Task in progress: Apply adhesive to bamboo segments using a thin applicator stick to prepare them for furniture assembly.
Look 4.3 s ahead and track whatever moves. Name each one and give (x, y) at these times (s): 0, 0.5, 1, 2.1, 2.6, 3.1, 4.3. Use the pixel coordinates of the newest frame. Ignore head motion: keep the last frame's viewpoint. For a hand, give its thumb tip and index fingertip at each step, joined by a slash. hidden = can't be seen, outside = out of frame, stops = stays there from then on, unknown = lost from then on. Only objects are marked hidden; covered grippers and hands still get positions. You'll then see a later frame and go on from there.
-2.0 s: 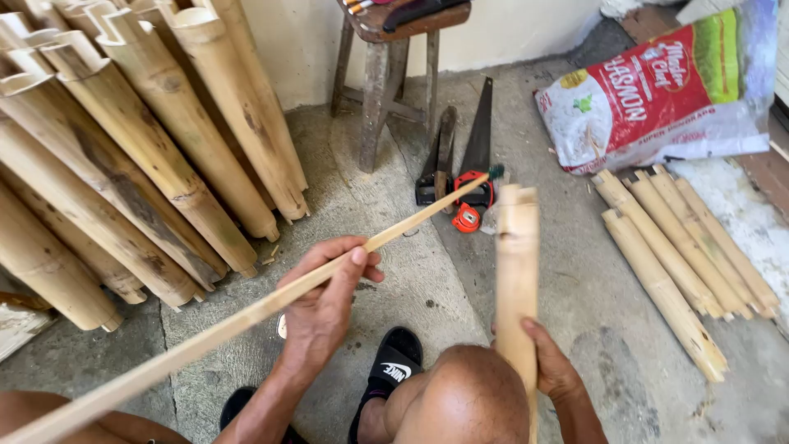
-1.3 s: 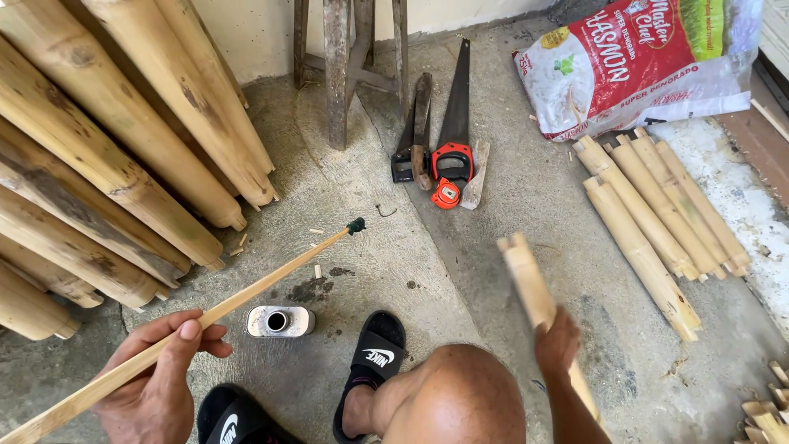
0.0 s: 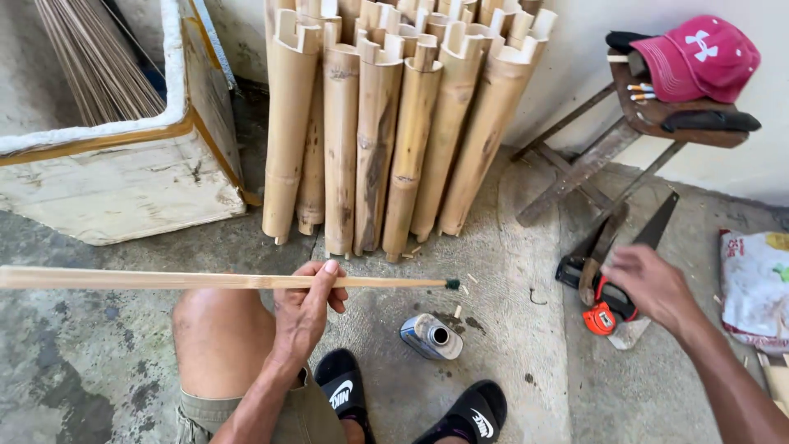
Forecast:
thin bamboo applicator stick with green tip: (232, 281) (227, 271) (245, 256) (307, 281) (450, 295) (339, 299) (308, 307)
thick notched bamboo segment: (488, 142) (472, 123) (504, 147) (595, 365) (582, 355) (576, 353) (582, 357)
left hand: (332, 264)/(342, 275) (322, 251)/(335, 267) (334, 240)/(346, 256) (413, 310)/(414, 312) (464, 322)/(462, 322) (437, 319)/(435, 317) (406, 310)/(412, 310)
right hand: (605, 270)/(618, 251) (475, 120)/(524, 103) (509, 164)/(555, 140) (537, 364)/(560, 323) (541, 370)/(540, 324) (528, 368)/(534, 326) (536, 365)/(543, 324)

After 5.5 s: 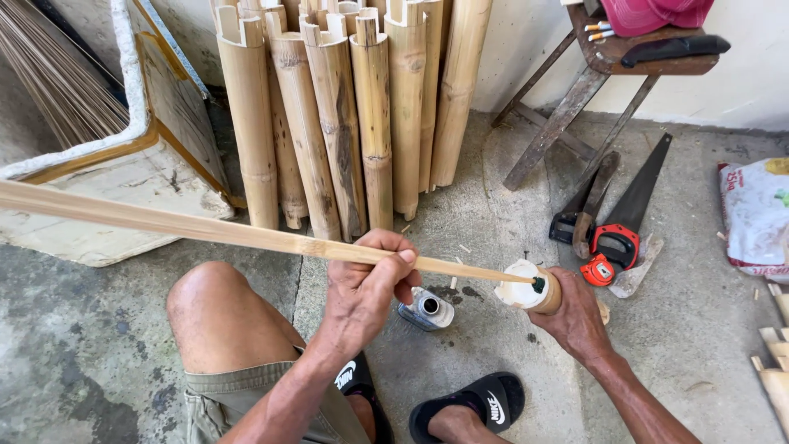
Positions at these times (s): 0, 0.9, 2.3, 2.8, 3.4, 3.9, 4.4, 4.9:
thin bamboo applicator stick with green tip: (284, 243) (280, 265) (264, 286) (278, 296) (443, 345) (441, 350) (380, 343) (301, 328)
thick notched bamboo segment: (557, 300) (547, 293) (576, 281) (584, 279) (578, 277) (579, 278) (592, 272) (588, 276)
left hand: (399, 252)/(411, 256) (406, 264)/(413, 272) (367, 262)/(378, 259) (364, 270)/(375, 267) (472, 335)/(472, 330) (439, 361)/(441, 353) (396, 343)/(403, 347) (384, 293)/(394, 291)
right hand: (526, 313)/(544, 269) (527, 312)/(549, 267) (550, 289)/(590, 251) (557, 284)/(603, 247) (552, 279)/(590, 248) (555, 279)/(593, 247) (566, 272)/(613, 235) (562, 280)/(602, 236)

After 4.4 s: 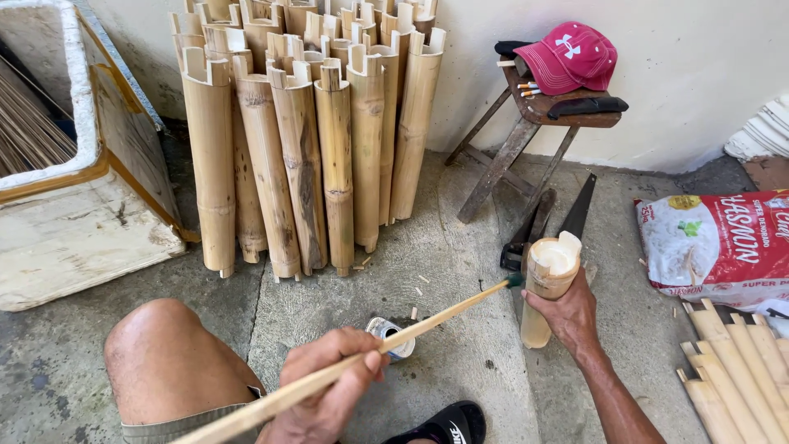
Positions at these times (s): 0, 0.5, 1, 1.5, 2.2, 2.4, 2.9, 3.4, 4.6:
thin bamboo applicator stick with green tip: (357, 361) (278, 350) (274, 334) (271, 323) (261, 309) (261, 297) (232, 315) (195, 361) (357, 326)
thick notched bamboo segment: (545, 294) (542, 297) (541, 298) (539, 296) (550, 301) (600, 298) (637, 296) (556, 306) (508, 314)
left hand: (373, 361)/(379, 365) (360, 314)/(369, 312) (364, 315)/(371, 316) (365, 293)/(375, 291) (356, 278)/(365, 277) (328, 279)/(335, 273) (330, 288)/(332, 275) (342, 315)/(341, 314) (407, 321)/(396, 321)
right hand: (523, 294)/(561, 260) (519, 302)/(552, 261) (520, 303)/(551, 261) (519, 307)/(547, 266) (529, 315)/(561, 274) (594, 316)/(613, 278) (637, 283)/(682, 275) (537, 323)/(556, 279) (503, 340)/(511, 300)

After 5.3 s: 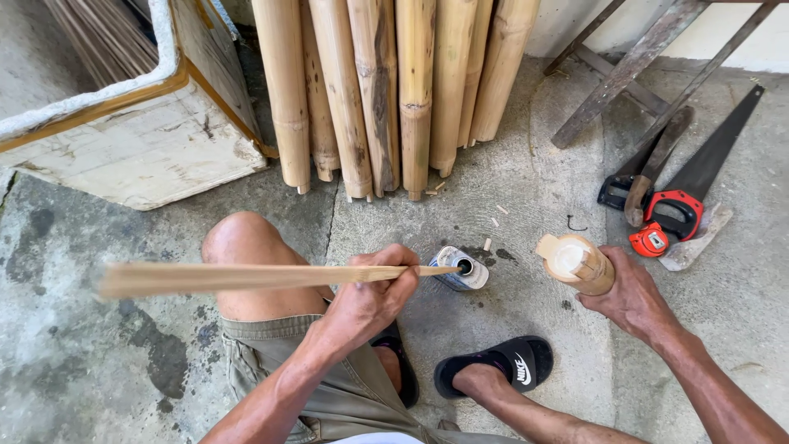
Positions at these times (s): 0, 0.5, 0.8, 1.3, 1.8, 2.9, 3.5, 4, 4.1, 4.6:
thin bamboo applicator stick with green tip: (290, 275) (276, 267) (298, 273) (309, 303) (334, 321) (326, 293) (326, 305) (332, 294) (330, 268) (316, 210)
thick notched bamboo segment: (588, 270) (589, 272) (592, 271) (593, 269) (595, 271) (600, 269) (608, 268) (597, 274) stops
left hand: (417, 269)/(417, 270) (352, 251)/(358, 252) (395, 257)/(399, 253) (439, 270)/(439, 269) (466, 296)/(464, 299) (454, 275)/(458, 281) (434, 272)/(439, 271) (488, 280)/(490, 280) (476, 270)/(483, 278) (460, 231)/(466, 239)
right hand: (574, 301)/(593, 256) (581, 304)/(597, 258) (586, 304)/(599, 258) (584, 303)/(599, 257) (587, 302)/(604, 257) (587, 303)/(605, 254) (589, 300)/(613, 257) (580, 306)/(600, 256) stops

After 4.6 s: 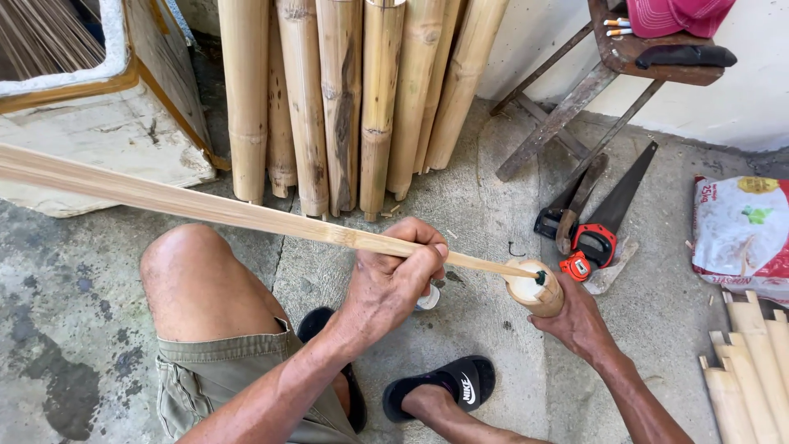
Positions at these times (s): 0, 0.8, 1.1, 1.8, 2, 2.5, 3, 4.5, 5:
thin bamboo applicator stick with green tip: (296, 226) (426, 331) (437, 331) (421, 337) (423, 322) (430, 323) (441, 319) (346, 245) (310, 253)
thick notched bamboo segment: (541, 295) (601, 282) (601, 280) (607, 277) (612, 280) (613, 276) (605, 274) (670, 265) (648, 292)
left hand: (437, 249)/(441, 257) (481, 314)/(489, 311) (481, 321)/(487, 318) (491, 328)/(495, 326) (478, 311)/(485, 305) (485, 304)/(491, 293) (526, 300)/(534, 293) (392, 229)/(394, 222) (376, 242)/(377, 237)
right hand: (523, 322)/(542, 276) (579, 287)/(604, 260) (574, 288)/(602, 261) (583, 284)/(609, 258) (601, 298)/(616, 257) (598, 289)/(620, 261) (587, 294)/(605, 261) (581, 274)/(625, 275) (665, 272)/(642, 257)

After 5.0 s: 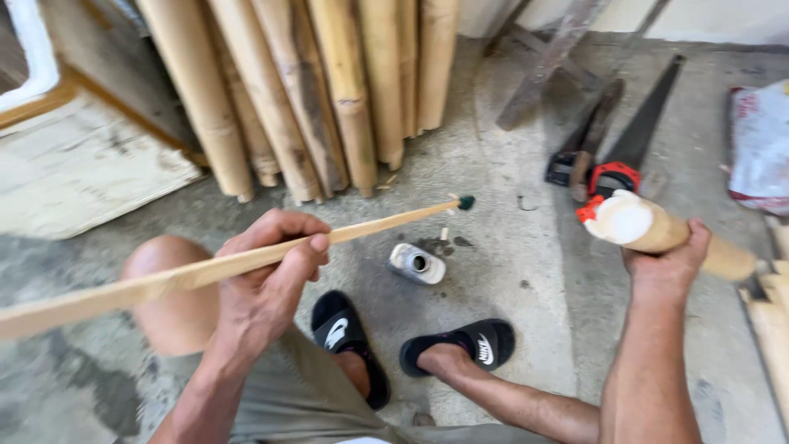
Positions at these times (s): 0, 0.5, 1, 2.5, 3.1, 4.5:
thin bamboo applicator stick with green tip: (240, 261) (163, 303) (186, 332) (171, 293) (212, 290) (291, 360)
thick notched bamboo segment: (676, 239) (601, 256) (595, 262) (552, 257) (558, 251) (561, 250)
left hand: (317, 238)/(319, 232) (331, 261)/(337, 261) (337, 286)/(337, 286) (299, 272)/(307, 272) (338, 259)/(344, 258) (441, 300)/(440, 296)
right hand: (694, 216)/(668, 200) (621, 242)/(597, 222) (613, 247)/(588, 239) (565, 245)/(546, 244) (573, 234)/(550, 235) (581, 232)/(550, 234)

